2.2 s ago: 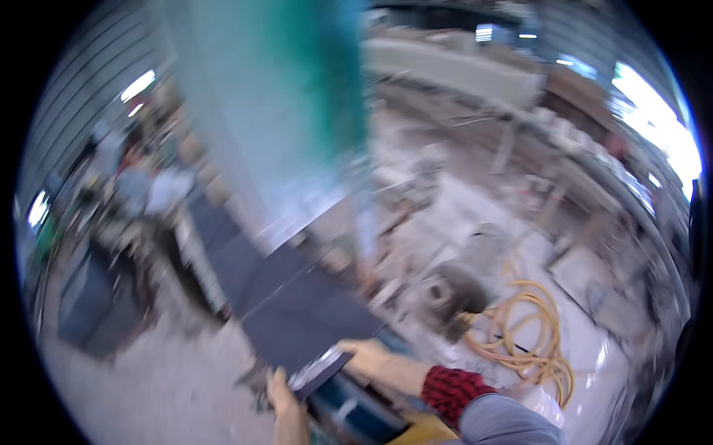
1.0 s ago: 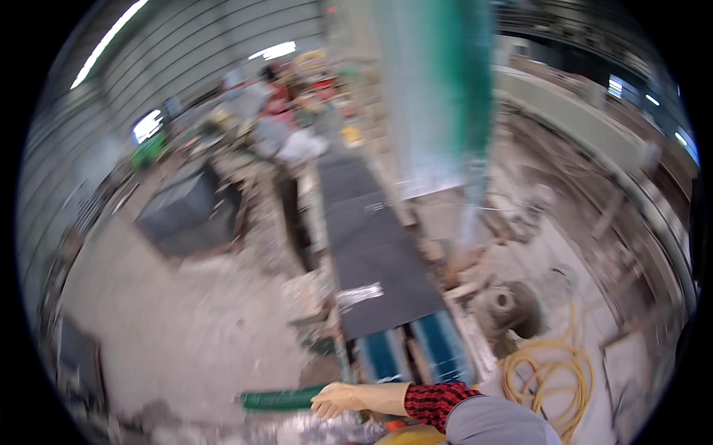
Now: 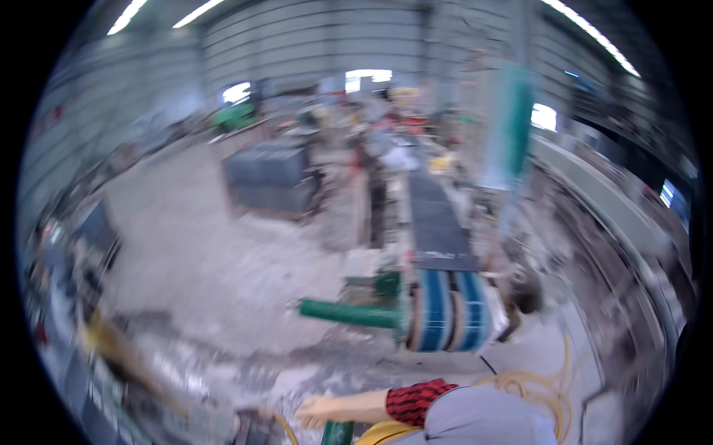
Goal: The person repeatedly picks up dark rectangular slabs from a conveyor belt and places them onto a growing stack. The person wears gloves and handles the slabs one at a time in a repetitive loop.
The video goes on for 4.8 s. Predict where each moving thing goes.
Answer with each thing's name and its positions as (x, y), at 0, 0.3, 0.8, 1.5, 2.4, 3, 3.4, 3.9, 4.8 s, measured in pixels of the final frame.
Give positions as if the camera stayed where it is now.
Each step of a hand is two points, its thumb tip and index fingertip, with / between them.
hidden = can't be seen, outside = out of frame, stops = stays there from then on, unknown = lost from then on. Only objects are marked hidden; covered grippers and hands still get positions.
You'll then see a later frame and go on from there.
dark rectangular stone slab: outside outside outside outside outside outside outside outside (381, 321)
left hand: outside (295, 402)/(283, 387) (372, 365)/(367, 347) (447, 342)/(443, 325) outside unknown
right hand: (297, 406)/(300, 414) (341, 387)/(345, 393) (347, 383)/(347, 388) (355, 373)/(353, 379) (353, 391)/(351, 397) (313, 410)/(314, 413) (313, 403)/(313, 407) (303, 415)/(304, 419) (395, 354)/(381, 349)

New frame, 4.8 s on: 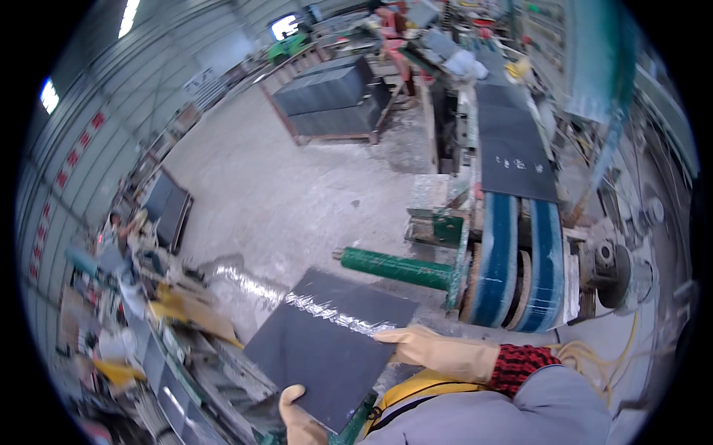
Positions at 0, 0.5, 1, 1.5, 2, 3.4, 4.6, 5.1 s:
dark rectangular stone slab: (330, 346) (510, 251) (525, 237) (522, 228) (523, 226) (513, 193) stops
left hand: (297, 389)/(312, 369) (457, 260)/(455, 260) (481, 239)/(482, 240) (483, 227)/(483, 228) (468, 222)/(468, 226) (271, 409)/(267, 404) (224, 427)/(213, 426) outside
right hand: (384, 353)/(373, 342) (525, 308)/(523, 298) (542, 281)/(534, 277) (538, 275)/(534, 271) (538, 268)/(525, 281) (498, 241)/(502, 227) (365, 354)/(365, 342) (390, 354)/(395, 348)

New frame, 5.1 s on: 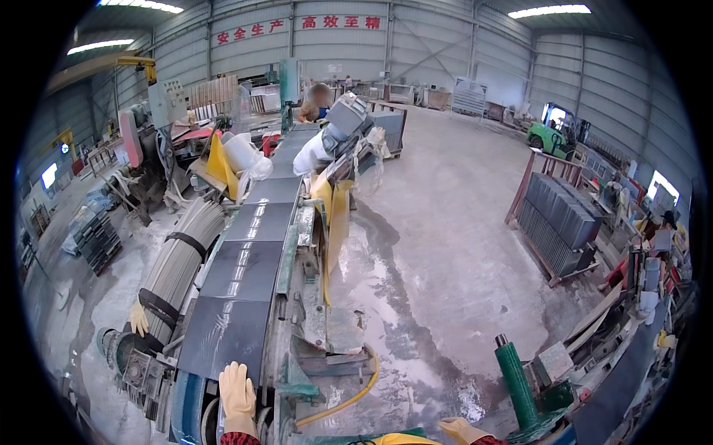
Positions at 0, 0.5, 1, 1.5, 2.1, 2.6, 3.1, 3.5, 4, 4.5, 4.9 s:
left hand: (248, 381)/(243, 367) (251, 387)/(244, 373) (252, 389)/(245, 377) (251, 392)/(244, 380) (251, 397)/(243, 385) unknown
right hand: (435, 425)/(437, 424) (434, 418)/(437, 417) (419, 424)/(421, 425) (422, 421)/(420, 424) stops

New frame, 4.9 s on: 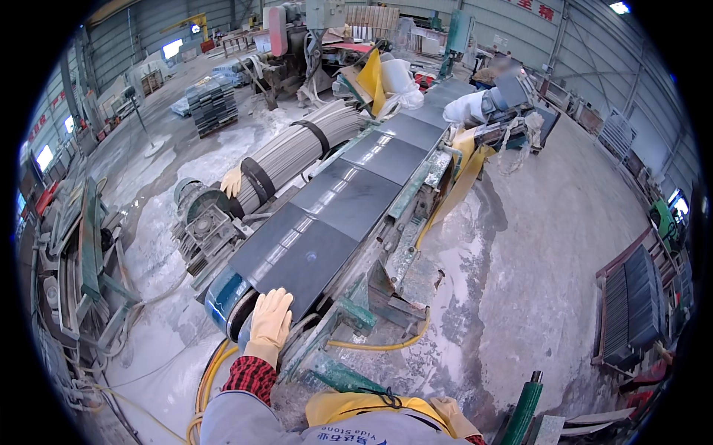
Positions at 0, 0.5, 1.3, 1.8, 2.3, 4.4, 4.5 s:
dark rectangular stone slab: (293, 256) (293, 256) (300, 252) (322, 233) (464, 362) hidden hidden
left hand: (289, 313)/(290, 297) (287, 317)/(287, 300) (247, 290)/(255, 294) (259, 265)/(268, 258) (288, 332)/(315, 307) outside outside
right hand: (430, 399)/(427, 404) (430, 398)/(428, 405) (434, 413)/(430, 413) (436, 401)/(435, 400) (443, 405)/(443, 395) outside outside

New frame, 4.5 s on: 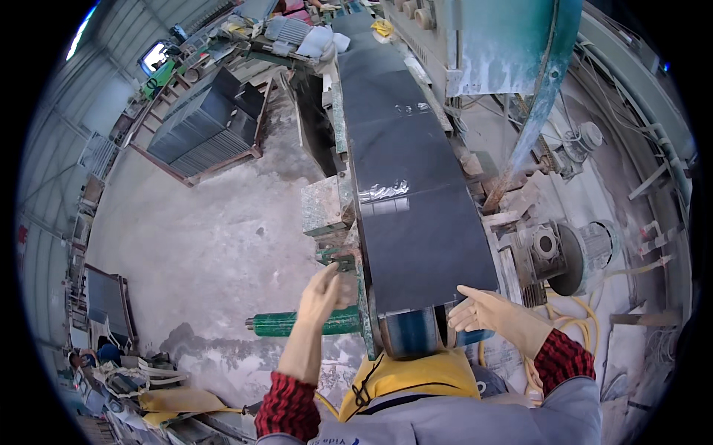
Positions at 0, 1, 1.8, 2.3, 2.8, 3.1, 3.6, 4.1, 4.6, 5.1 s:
dark rectangular stone slab: (428, 248) (387, 306) (387, 306) (387, 306) (387, 306) (387, 306) (387, 306) hidden hidden hidden
left hand: (339, 279)/(336, 267) outside outside outside outside outside outside outside outside outside
right hand: (464, 283)/(454, 311) (311, 378)/(320, 392) (288, 438)/(299, 444) (305, 433)/(316, 435) (328, 414)/(333, 415) (325, 414)/(332, 415) (328, 417)/(337, 413) (327, 406)/(334, 404) (330, 402)/(335, 399) (326, 407)/(334, 406)

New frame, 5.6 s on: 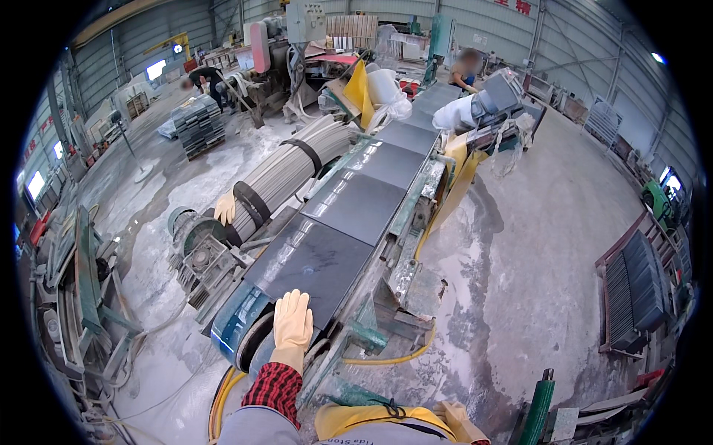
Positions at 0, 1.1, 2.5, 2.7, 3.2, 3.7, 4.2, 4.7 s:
dark rectangular stone slab: (309, 267) (309, 267) (309, 267) (309, 267) (309, 267) (309, 267) (309, 267) (290, 297)
left hand: (308, 312)/(304, 297) (302, 320)/(298, 304) (295, 330)/(291, 313) (294, 331)/(291, 315) (291, 335)/(288, 319) unknown

